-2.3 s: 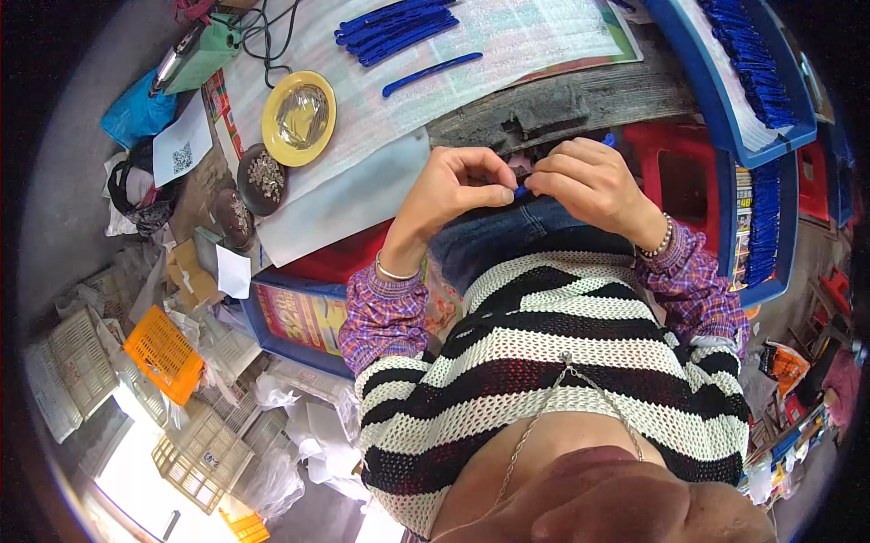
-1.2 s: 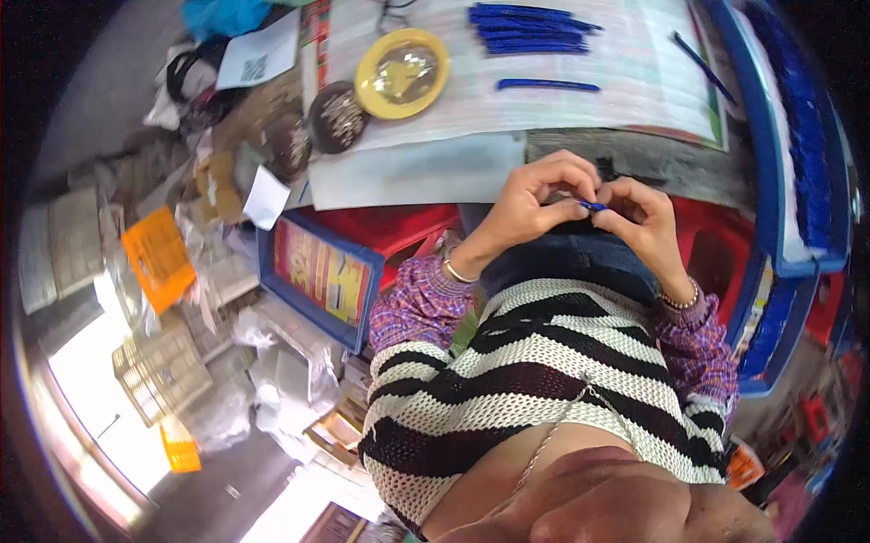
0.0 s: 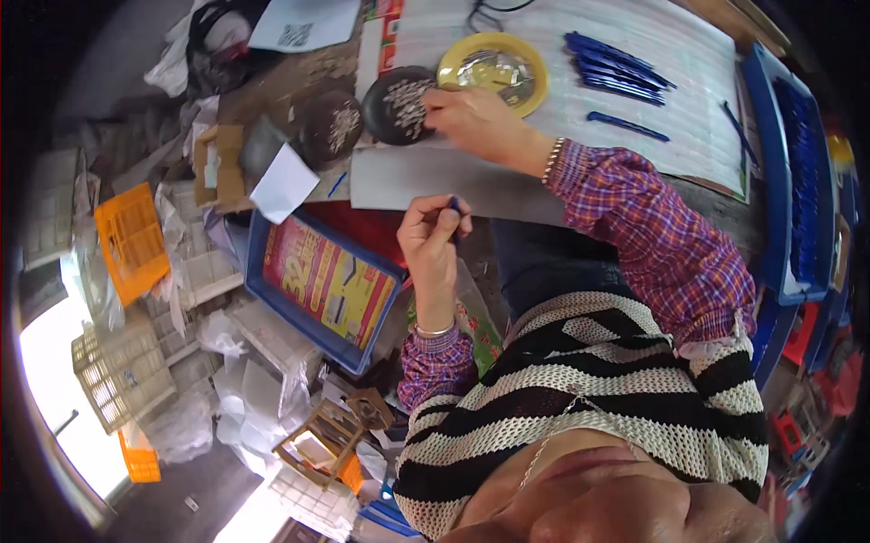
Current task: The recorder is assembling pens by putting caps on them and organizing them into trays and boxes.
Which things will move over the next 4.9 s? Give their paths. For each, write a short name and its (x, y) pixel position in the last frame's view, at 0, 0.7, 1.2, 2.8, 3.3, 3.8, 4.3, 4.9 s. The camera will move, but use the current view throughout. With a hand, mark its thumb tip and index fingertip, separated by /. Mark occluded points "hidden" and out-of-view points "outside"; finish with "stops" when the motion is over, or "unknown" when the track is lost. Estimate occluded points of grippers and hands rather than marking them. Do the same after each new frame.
blue plastic pen: (454, 221) (593, 182) (602, 188) (700, 196) (682, 209) (663, 201) (649, 202) (496, 194)
left hand: (453, 211)/(451, 198) (585, 187)/(582, 172) (594, 196)/(594, 180) (685, 187)/(690, 179) (670, 214)/(680, 205) (654, 207)/(661, 198) (642, 204)/(646, 195) (524, 181)/(533, 181)
right hand: (450, 123)/(442, 120) (608, 191)/(604, 180) (616, 192)/(614, 181) (723, 218)/(714, 211) (693, 222)/(691, 213) (679, 203)/(679, 195) (677, 200)/(670, 200) (648, 209)/(641, 210)

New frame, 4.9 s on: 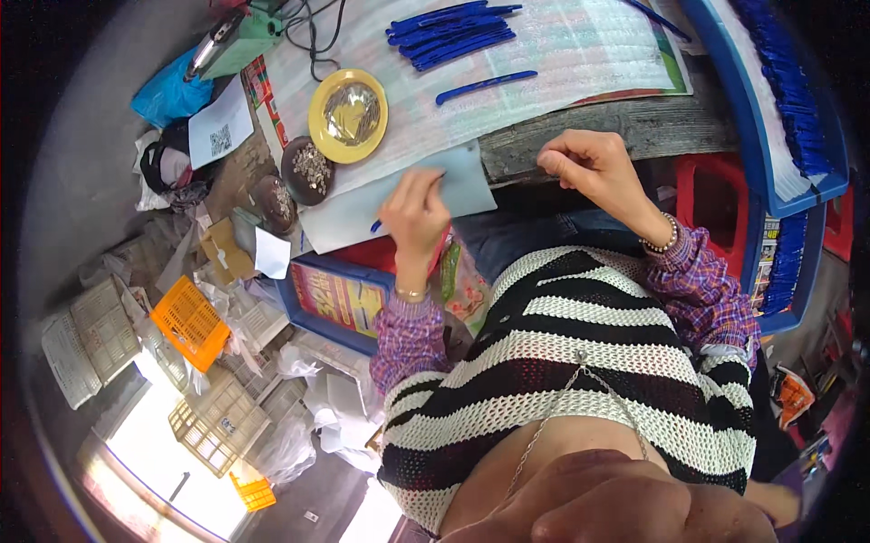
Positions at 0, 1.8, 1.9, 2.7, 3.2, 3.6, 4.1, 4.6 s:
blue plastic pen: (402, 205) (529, 162) (529, 160) (528, 161) (558, 150) (768, 257) (780, 240) hidden
left hand: (427, 180)/(431, 177) (525, 173)/(524, 163) (527, 171)/(524, 160) (522, 170)/(521, 155) (543, 175)/(535, 143) (548, 159)/(550, 139) stops
right hand: (548, 158)/(546, 160) (541, 162)/(536, 159) (542, 159)/(535, 158) (546, 163)/(536, 156) (580, 168)/(571, 163) (775, 240)/(762, 231) (790, 219)/(791, 213) (795, 197)/(802, 203)

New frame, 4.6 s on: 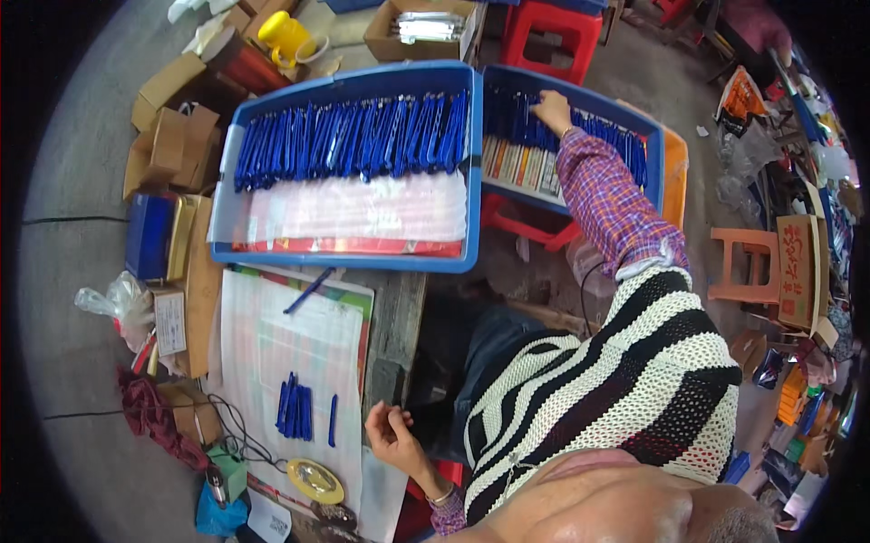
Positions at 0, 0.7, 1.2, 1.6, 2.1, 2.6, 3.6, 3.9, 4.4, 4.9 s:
blue plastic pen: (333, 419) (333, 419) (333, 419) (333, 419) (333, 419) (333, 419) (333, 419) (333, 419) (338, 412) (368, 403)
left hand: (391, 413)/(382, 404) (397, 409)/(394, 406) (402, 416)/(400, 414) (405, 412)/(406, 408) (382, 453)/(376, 452) (373, 431)/(369, 432) (372, 445)/(362, 442) (342, 428)/(329, 421) (338, 428)/(335, 422) (369, 411)/(367, 406)
right hand: (529, 108)/(536, 96) (535, 114)/(529, 107) (490, 142)/(481, 135) (465, 209)/(451, 200) (413, 378)/(408, 387) (383, 446)/(384, 458) (384, 391)/(369, 409) (409, 383)/(386, 396) (398, 398)/(384, 401) (375, 402)/(360, 399)

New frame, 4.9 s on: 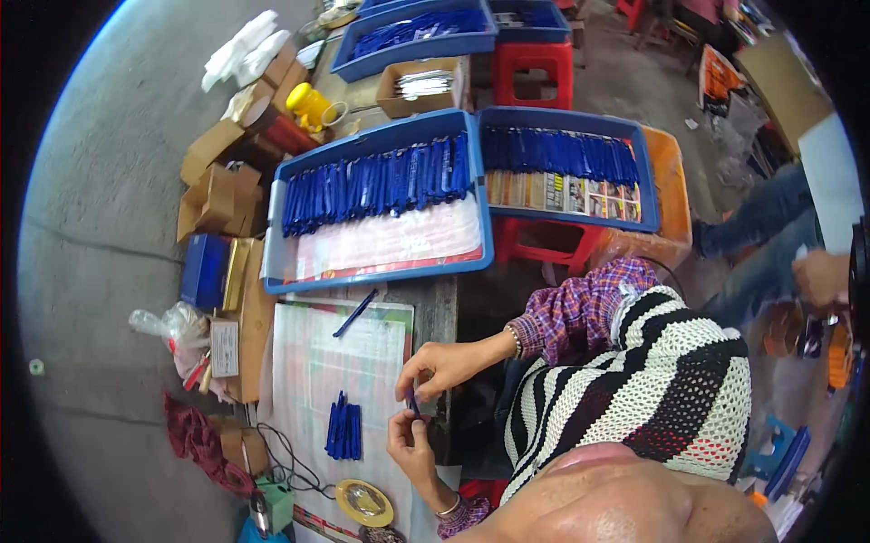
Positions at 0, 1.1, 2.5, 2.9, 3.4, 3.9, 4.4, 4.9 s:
blue plastic pen: (413, 405) (452, 380) (453, 392) (451, 390) (454, 393) (439, 400) (440, 402) (447, 381)
left hand: (415, 421)/(413, 417) (381, 493)/(373, 490) (367, 506)/(366, 507) (369, 492)/(369, 492) (440, 419)/(439, 412) (426, 420)/(425, 416) (434, 409)/(429, 405) (439, 390)/(434, 380)
right hand: (420, 402)/(406, 403) (445, 381)/(444, 389) (449, 393)/(447, 395) (442, 388)/(444, 396) (458, 393)/(452, 393) (449, 400)/(442, 398) (450, 401)/(444, 398) (453, 383)/(450, 384)

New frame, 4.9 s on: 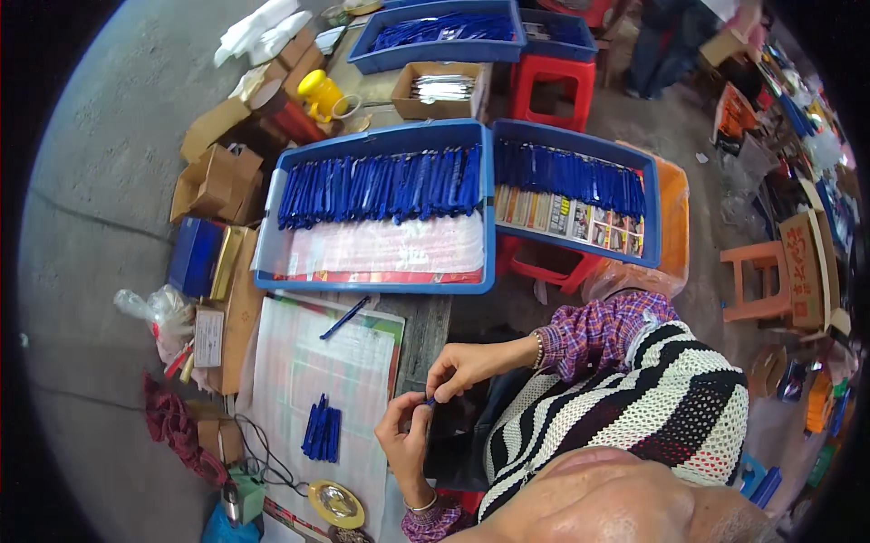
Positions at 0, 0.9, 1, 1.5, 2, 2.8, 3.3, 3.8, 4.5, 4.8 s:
left hand: (422, 409)/(418, 398) (420, 402)/(421, 395) (422, 403)/(423, 395) (425, 402)/(424, 394) (412, 405)/(410, 400) (412, 405)/(406, 401) (397, 408)/(394, 411) (394, 405)/(392, 407) (408, 415)/(405, 414) (400, 422)/(401, 410)

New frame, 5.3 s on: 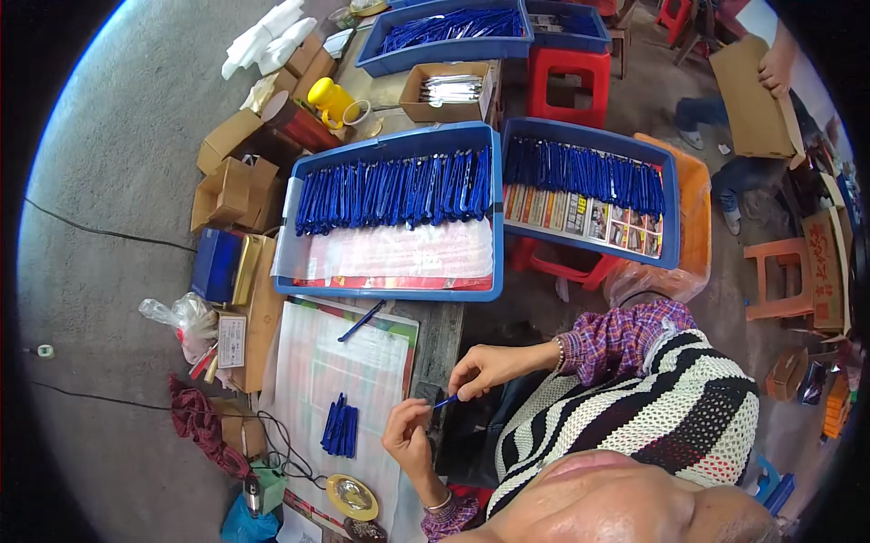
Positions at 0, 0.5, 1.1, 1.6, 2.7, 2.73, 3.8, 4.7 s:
blue plastic pen: (449, 400) (465, 398) (465, 418) (458, 426) (450, 435) (450, 436) (430, 440) (428, 440)
left hand: (420, 422)/(426, 409) (437, 420)/(443, 407) (411, 483)/(404, 478) outside outside outside (388, 507)/(383, 504) (441, 471)/(434, 466)
right hand: (461, 400)/(454, 400) (478, 395)/(471, 395) (468, 418)/(465, 419) (458, 425)/(456, 425) (452, 437)/(449, 436) (453, 437)/(450, 436) (441, 443)/(427, 440) (443, 447)/(427, 455)

